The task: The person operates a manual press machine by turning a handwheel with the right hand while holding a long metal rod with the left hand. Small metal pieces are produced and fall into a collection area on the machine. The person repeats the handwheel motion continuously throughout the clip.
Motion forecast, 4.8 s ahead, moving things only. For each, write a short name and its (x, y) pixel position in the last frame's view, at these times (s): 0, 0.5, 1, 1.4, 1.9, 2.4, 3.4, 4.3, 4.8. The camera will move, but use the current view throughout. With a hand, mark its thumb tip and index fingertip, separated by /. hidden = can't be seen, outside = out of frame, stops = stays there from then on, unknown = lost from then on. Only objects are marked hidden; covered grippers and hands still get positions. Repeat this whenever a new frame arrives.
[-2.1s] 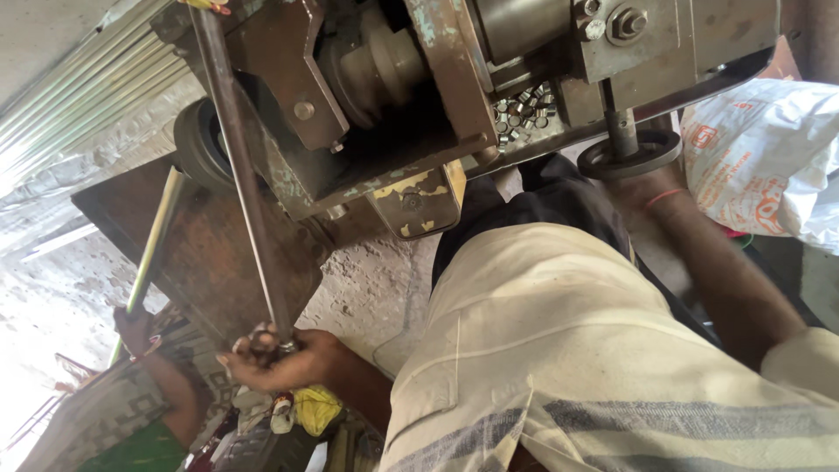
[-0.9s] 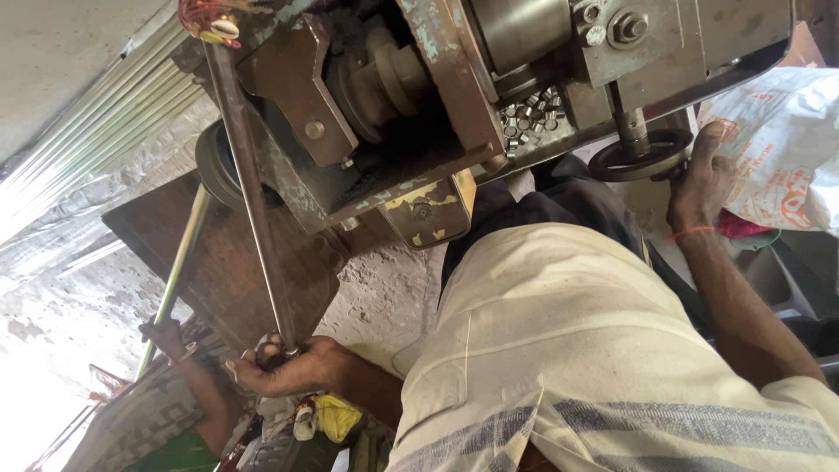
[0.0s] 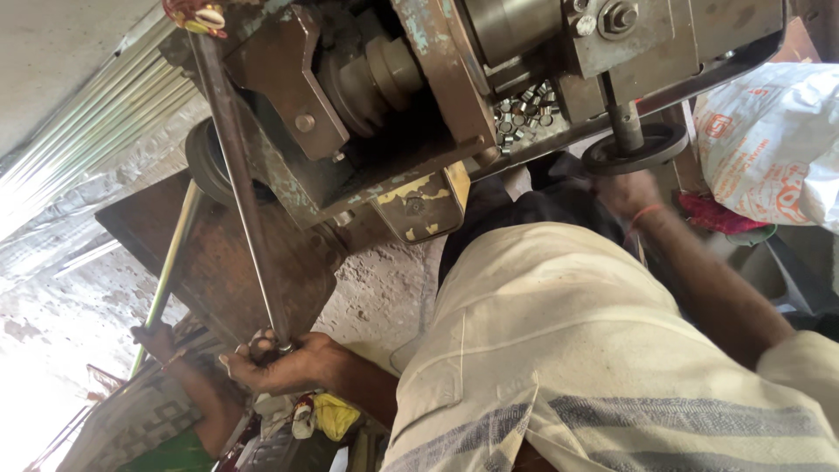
left hand: (223, 362)/(242, 358) (235, 377)/(252, 358) (224, 371)/(244, 362) (221, 363)/(244, 359) (223, 362)/(245, 360) (220, 360)/(242, 356) (225, 367)/(244, 359) (224, 364)/(245, 359) (221, 362)/(242, 357)
right hand: (599, 167)/(613, 176) (623, 179)/(621, 169) (649, 165)/(645, 165) (684, 140)/(650, 149) (726, 111)/(684, 149) (616, 158)/(626, 168) (646, 154)/(644, 148) (720, 115)/(676, 152) (592, 169)/(609, 170)

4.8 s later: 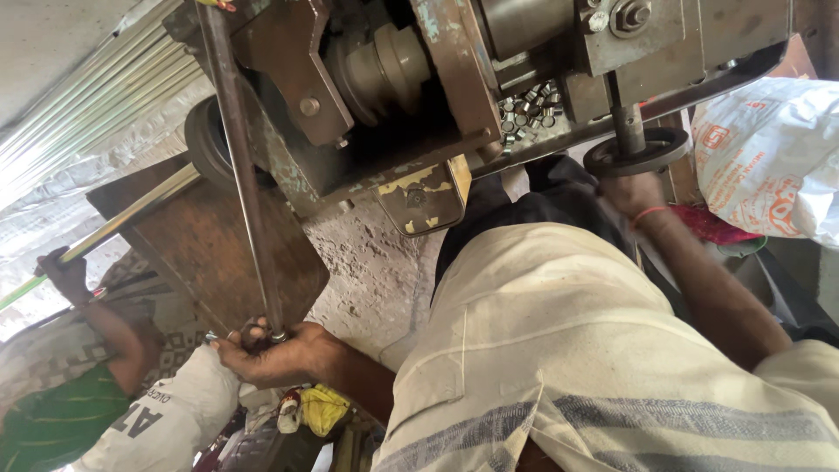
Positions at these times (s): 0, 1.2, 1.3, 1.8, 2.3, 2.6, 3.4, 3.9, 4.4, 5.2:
left hand: (217, 347)/(238, 343) (218, 348)/(235, 342) (217, 347)/(237, 341) (220, 347)/(239, 341) (217, 349)/(237, 343) (218, 348)/(238, 344) (217, 352)/(237, 347) (218, 348)/(235, 343) (219, 351)/(237, 344) (233, 357)/(233, 346)
right hand: (597, 168)/(613, 169) (602, 179)/(600, 178) (634, 156)/(626, 178) (725, 122)/(676, 157) (591, 182)/(598, 194) (661, 174)/(649, 183) (650, 158)/(651, 147) (724, 128)/(668, 147) (727, 126)/(690, 174) (621, 169)/(618, 164)

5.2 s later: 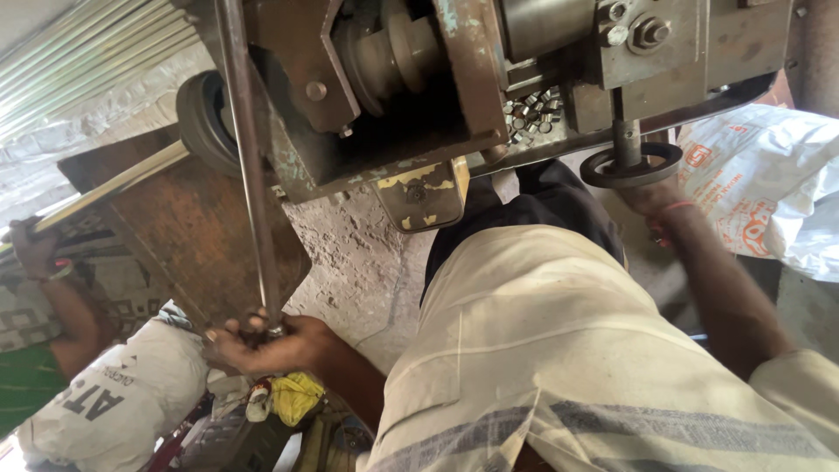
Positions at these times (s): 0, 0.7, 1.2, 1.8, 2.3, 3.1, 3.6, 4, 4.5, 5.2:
left hand: (218, 341)/(218, 329) (200, 332)/(219, 328) (202, 330)/(217, 323) (205, 332)/(223, 326) (202, 329)/(224, 324) (201, 329)/(222, 325) (203, 331)/(224, 326) stops
right hand: (616, 180)/(614, 175) (602, 184)/(601, 187) (717, 142)/(665, 163) (724, 144)/(677, 181) (661, 182)/(647, 189) (650, 176)/(644, 171) (716, 150)/(665, 159) (730, 136)/(682, 172) (594, 176)/(598, 182) (608, 192)/(606, 184)

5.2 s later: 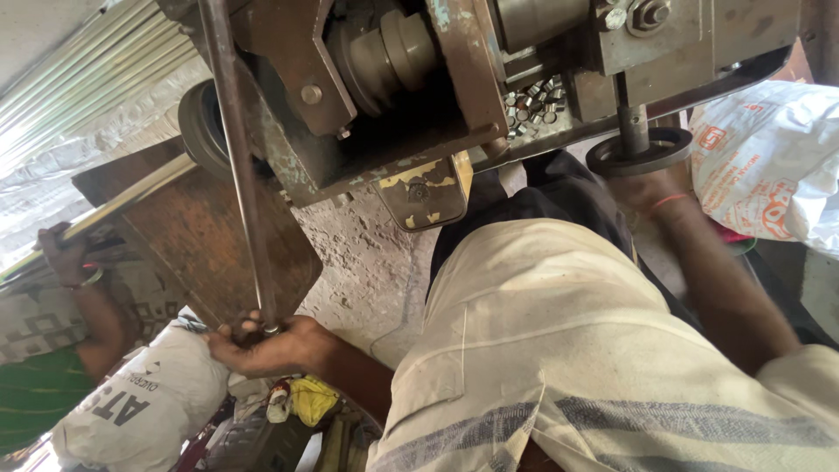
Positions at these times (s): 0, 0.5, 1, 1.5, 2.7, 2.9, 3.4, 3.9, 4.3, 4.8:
right hand: (608, 182)/(606, 174) (605, 176)/(599, 185) (718, 123)/(665, 148) (587, 175)/(598, 177) (609, 173)/(616, 176) (668, 147)/(636, 165) (732, 122)/(672, 145) (609, 171)/(605, 173) (615, 184)/(611, 175) (640, 171)/(630, 163)

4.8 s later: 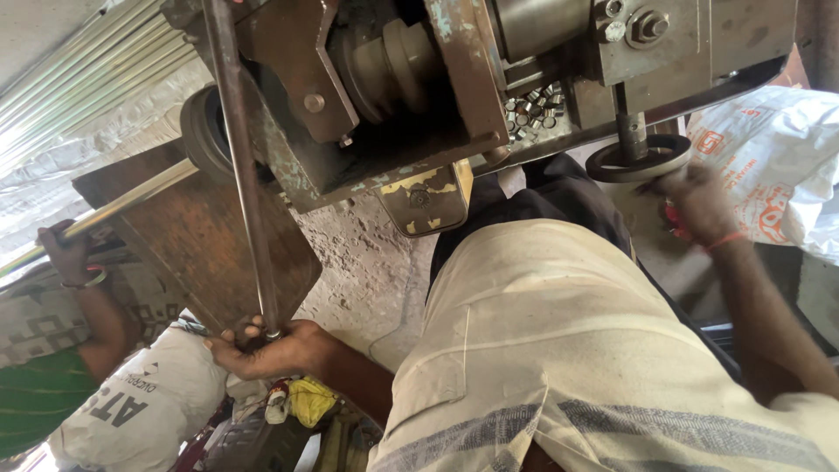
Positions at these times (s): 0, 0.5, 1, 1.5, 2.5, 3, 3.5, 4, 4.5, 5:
right hand: (640, 173)/(630, 165) (709, 140)/(661, 157) (734, 119)/(684, 156) (619, 156)/(617, 163) (647, 158)/(652, 155) (729, 131)/(671, 148) (689, 145)/(658, 176) (643, 196)/(629, 201) (602, 182)/(609, 179) (616, 172)/(612, 186)

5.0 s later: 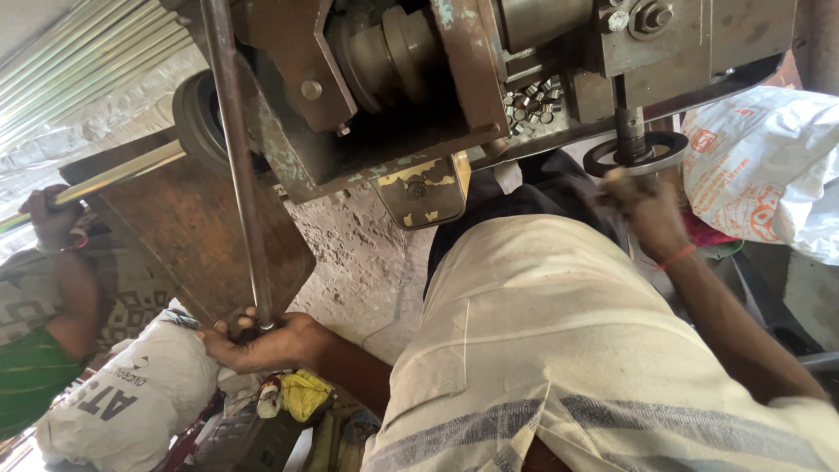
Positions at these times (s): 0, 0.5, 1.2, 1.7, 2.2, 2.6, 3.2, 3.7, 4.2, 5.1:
left hand: (199, 337)/(221, 332) (202, 339)/(223, 333) (201, 336)/(219, 329) (218, 348)/(225, 333) (202, 341)/(225, 333) (203, 336)/(223, 331) (202, 339)/(220, 333) (201, 338)/(218, 334) (215, 339)/(226, 332) (201, 342)/(222, 335)
right hand: (612, 169)/(608, 183) (728, 130)/(671, 158) (601, 160)/(608, 157) (626, 166)/(622, 154) (639, 157)/(638, 151) (701, 140)/(657, 149) (729, 118)/(678, 159) (661, 157)/(652, 150) (622, 161)/(623, 146) (718, 127)/(665, 142)

